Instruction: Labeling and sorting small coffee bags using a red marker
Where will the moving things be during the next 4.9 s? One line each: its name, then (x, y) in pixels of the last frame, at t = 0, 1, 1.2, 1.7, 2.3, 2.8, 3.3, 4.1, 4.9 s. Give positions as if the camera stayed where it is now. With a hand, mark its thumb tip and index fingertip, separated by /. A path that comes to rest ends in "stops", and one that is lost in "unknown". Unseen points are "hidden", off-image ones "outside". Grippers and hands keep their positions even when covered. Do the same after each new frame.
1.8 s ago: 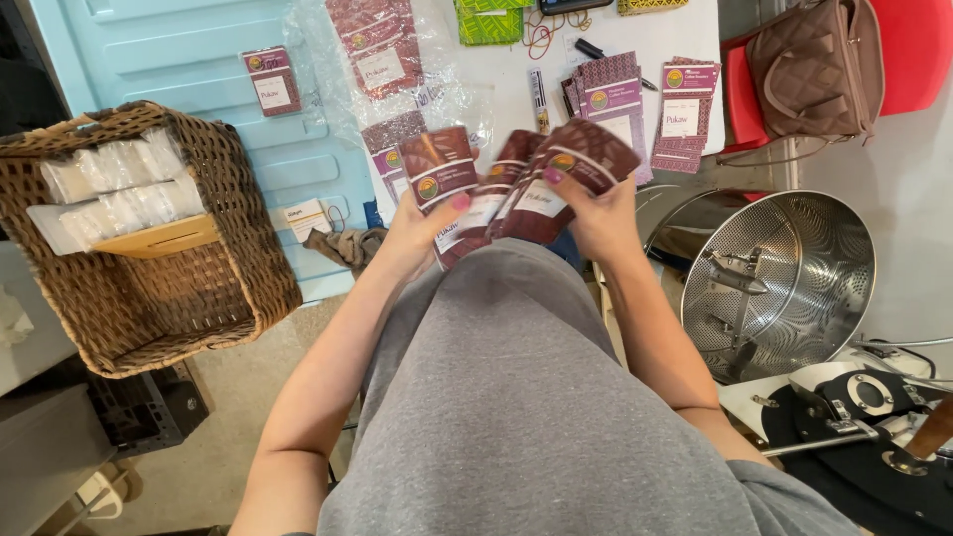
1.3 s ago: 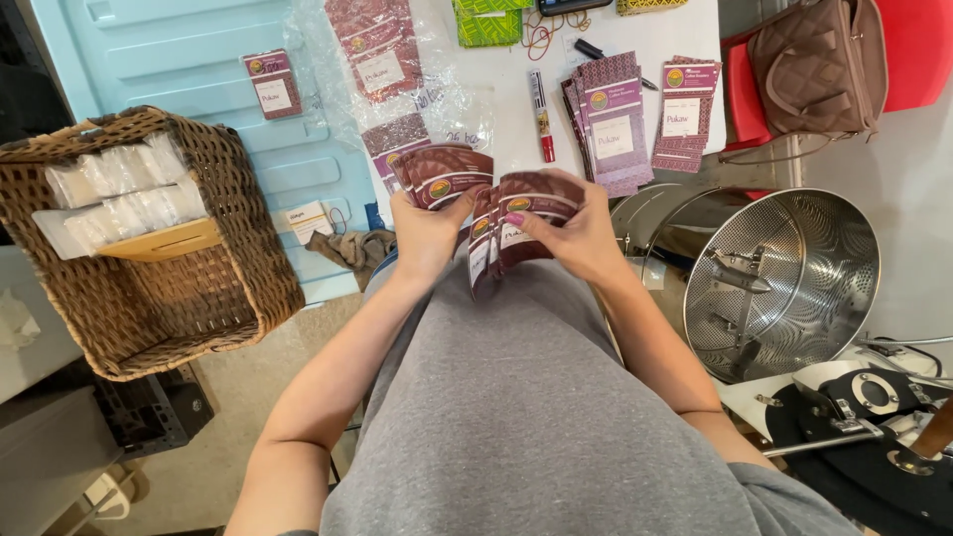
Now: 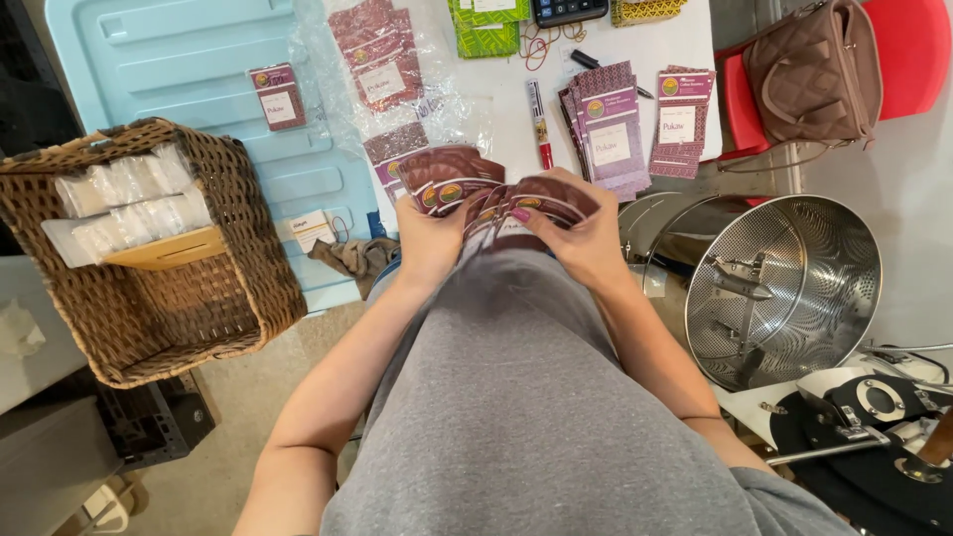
stack of small maroon coffee bag labels: (503, 201) (504, 220) (521, 202) (510, 221) (514, 205) (504, 197) (508, 201) (520, 205) (515, 208)
left hand: (498, 184)/(485, 170) (516, 205)/(496, 184) (511, 218)/(489, 184) (502, 202)/(491, 189) (479, 186)/(473, 176) (505, 192)/(485, 167) (488, 183)/(475, 167) (477, 182)/(467, 169) (505, 237)/(490, 194)
right hand: (506, 212)/(516, 192) (509, 229)/(516, 219) (552, 197)/(562, 184) (510, 222)/(523, 196) (522, 214)/(531, 197) (498, 201)/(512, 186) (510, 212)/(527, 197) (528, 214)/(544, 197) (532, 199)/(546, 172)

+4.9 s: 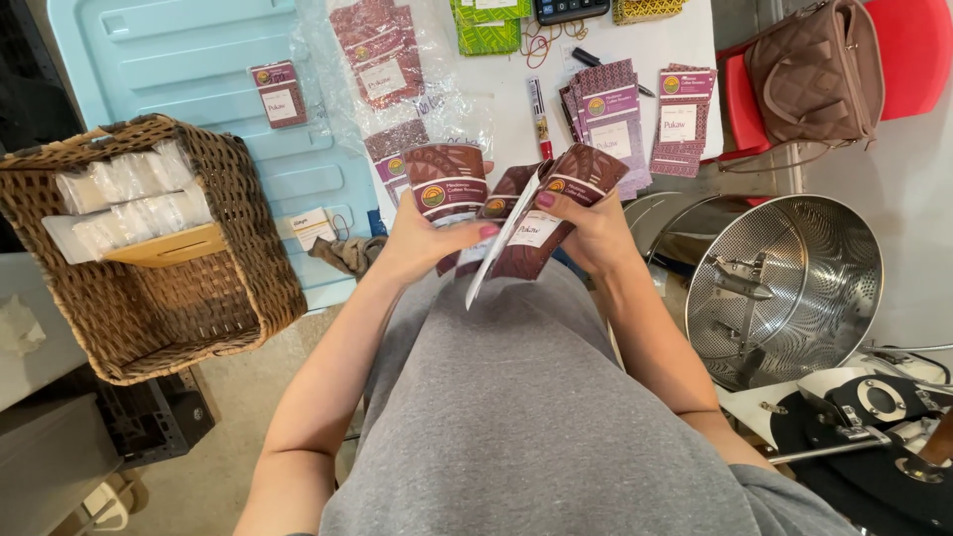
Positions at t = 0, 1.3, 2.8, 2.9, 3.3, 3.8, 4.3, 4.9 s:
stack of small maroon coffee bag labels: (514, 205) (488, 209) (498, 222) (498, 223) (497, 222) (475, 228) (475, 229) (493, 225)
left hand: (504, 234)/(489, 191) (506, 189)/(485, 176) (437, 169)/(501, 181) (434, 167)/(502, 180) (471, 178)/(483, 180) (486, 179)/(461, 162) (503, 199)/(478, 178) (469, 168)/(458, 156)
right hand: (532, 197)/(545, 170) (493, 223)/(502, 212) (509, 218)/(515, 209) (508, 220)/(517, 210) (502, 218)/(513, 210) (478, 226)/(483, 212) (474, 228)/(479, 215) (496, 223)/(509, 198)

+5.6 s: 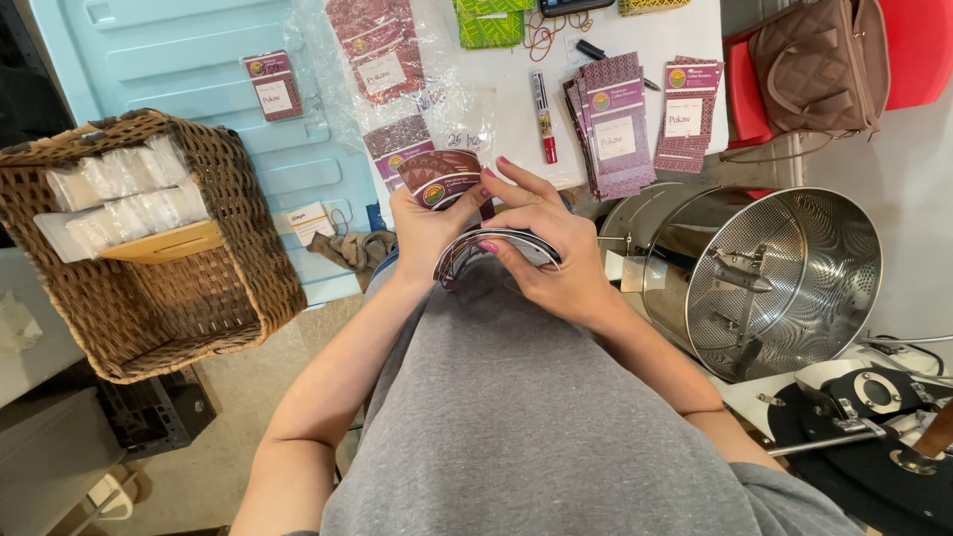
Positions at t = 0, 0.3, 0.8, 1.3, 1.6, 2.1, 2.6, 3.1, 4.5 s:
stack of small maroon coffee bag labels: (479, 235) (479, 238) (481, 242) (489, 238) (501, 216) (557, 192) (520, 187) (518, 196) (524, 190)
left hand: (498, 181)/(481, 172) (502, 187)/(483, 175) (505, 192)/(485, 181) (511, 201)/(493, 186) (510, 217)/(525, 186) (476, 176)/(468, 166) (487, 206)/(479, 160) (469, 195)/(482, 169) (486, 165)/(469, 143)
right hand: (479, 238)/(481, 227) (479, 243)/(480, 234) (483, 247)/(484, 240) (485, 247)/(485, 236) (500, 237)/(504, 222) (563, 168)/(575, 160) (526, 160)/(538, 148) (538, 172)/(549, 157) (533, 196)/(555, 144)

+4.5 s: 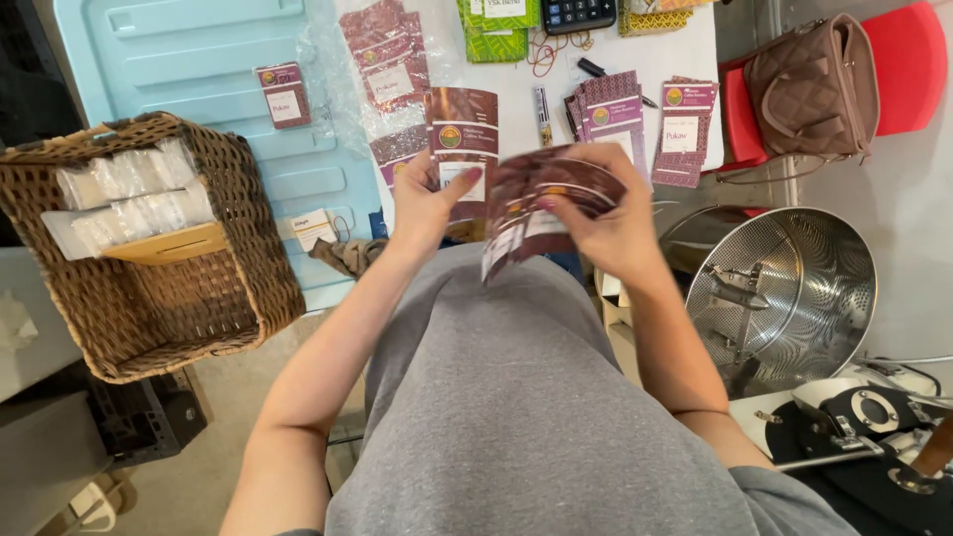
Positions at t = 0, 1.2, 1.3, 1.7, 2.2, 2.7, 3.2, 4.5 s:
stack of small maroon coffee bag labels: (524, 194) (493, 216) (498, 212) (522, 198) (527, 199) (527, 157) (516, 173) (514, 168)
left hand: (488, 169)/(472, 148) (516, 203)/(495, 171) (515, 217)/(493, 176) (486, 207)/(492, 181) (488, 190)/(497, 190) (504, 177)/(502, 137) (506, 185)/(499, 154) (517, 190)/(505, 154)
right hand: (533, 198)/(556, 148) (502, 223)/(507, 216) (505, 223)/(513, 213) (525, 200)/(539, 189) (534, 190)/(545, 188) (524, 152)/(541, 134) (516, 177)/(528, 138) (520, 147)/(524, 149)

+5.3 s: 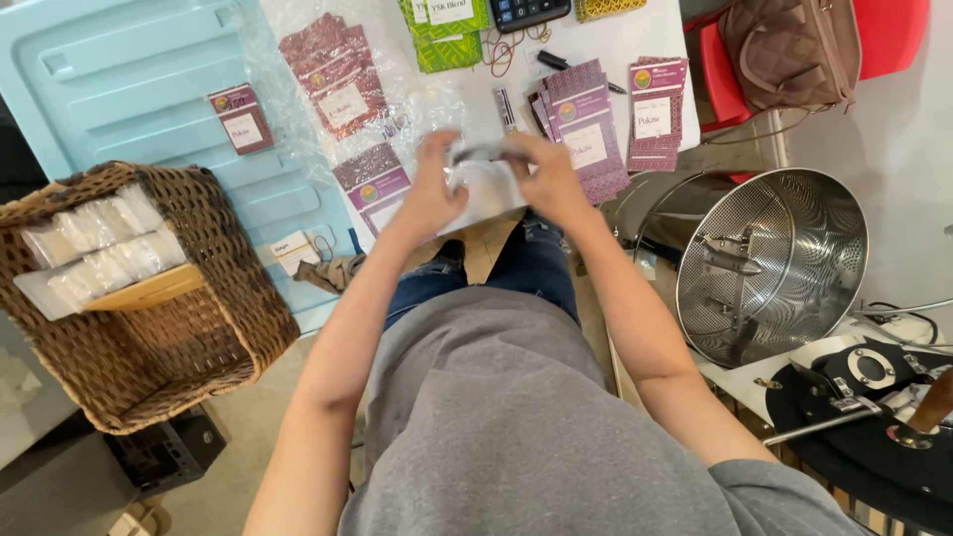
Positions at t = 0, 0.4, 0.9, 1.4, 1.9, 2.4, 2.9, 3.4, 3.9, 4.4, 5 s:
stack of small maroon coffee bag labels: (485, 158) (549, 93) (523, 117) (506, 149) (548, 149) (502, 186) (477, 213) (512, 211) (484, 229) (475, 227) (478, 212)
small clear plastic bag marked 26 pcs: (439, 116) (453, 150) (448, 197) (448, 200) (439, 191) (454, 172) (436, 178) (450, 190) (433, 186) (430, 193) (440, 188)
left hand: (463, 185)/(457, 138) (422, 125)/(404, 82) (449, 149)/(446, 131) (445, 150)/(422, 123) (441, 165)/(441, 176) (451, 241)/(456, 180) (486, 184)/(477, 165) (462, 214)/(448, 193) (447, 202)/(439, 185) (439, 199)/(435, 199) (442, 201)/(435, 202)
right hand: (502, 153)/(490, 148) (566, 104)/(576, 92) (548, 112)/(549, 102) (521, 151)/(530, 133) (556, 164)/(585, 167) (523, 196)/(535, 199) (477, 281)/(486, 200) (510, 243)/(521, 197) (496, 261)/(484, 223) (491, 254)/(472, 218) (488, 245)/(478, 204)

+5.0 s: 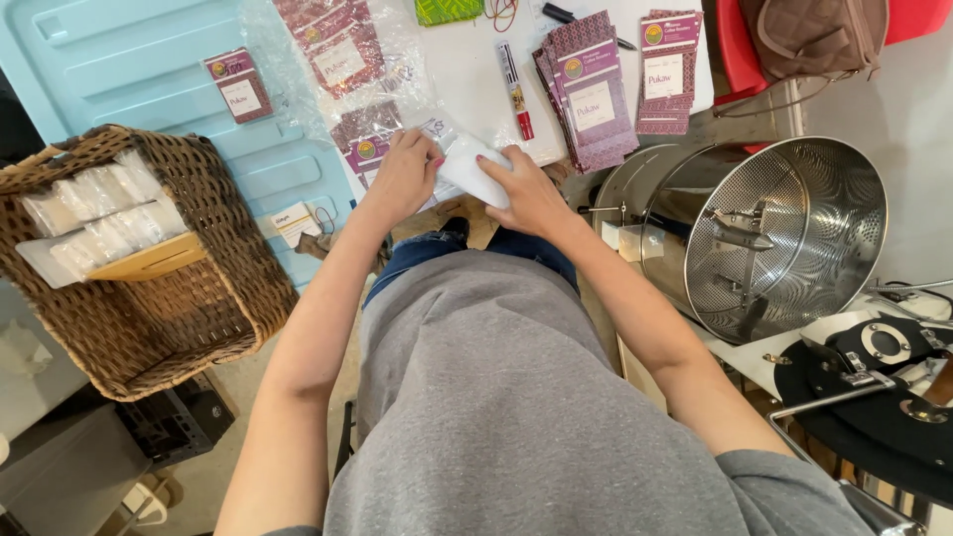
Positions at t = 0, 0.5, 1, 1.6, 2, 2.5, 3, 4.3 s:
stack of small maroon coffee bag labels: (476, 170) (472, 162) (494, 154) (473, 160) (455, 148) (468, 137) (468, 125) (468, 118)
small clear plastic bag marked 26 pcs: (438, 146) (443, 142) (487, 154) (473, 156) (456, 139) (467, 130) (467, 119) (464, 110)
red marker: (515, 89) (515, 89) (515, 89) (515, 89) (515, 89) (515, 89) (539, 55) (460, 117)
red marker cap: (524, 127) (524, 127) (524, 127) (524, 127) (524, 127) (524, 127) hidden (457, 141)
left hand: (441, 160)/(433, 161) (445, 159)/(436, 158) (462, 156)/(476, 139) (446, 102)/(469, 110) (431, 98)/(438, 84) (430, 91)/(436, 98) (428, 87)/(415, 60) (468, 141)/(455, 125)
right hand: (488, 207)/(477, 162) (477, 201)/(475, 154) (508, 169)/(508, 137) (470, 78)/(472, 85) (478, 94)/(462, 95) (500, 43)/(500, 51) (526, 123)/(537, 106) (501, 102)/(486, 88)

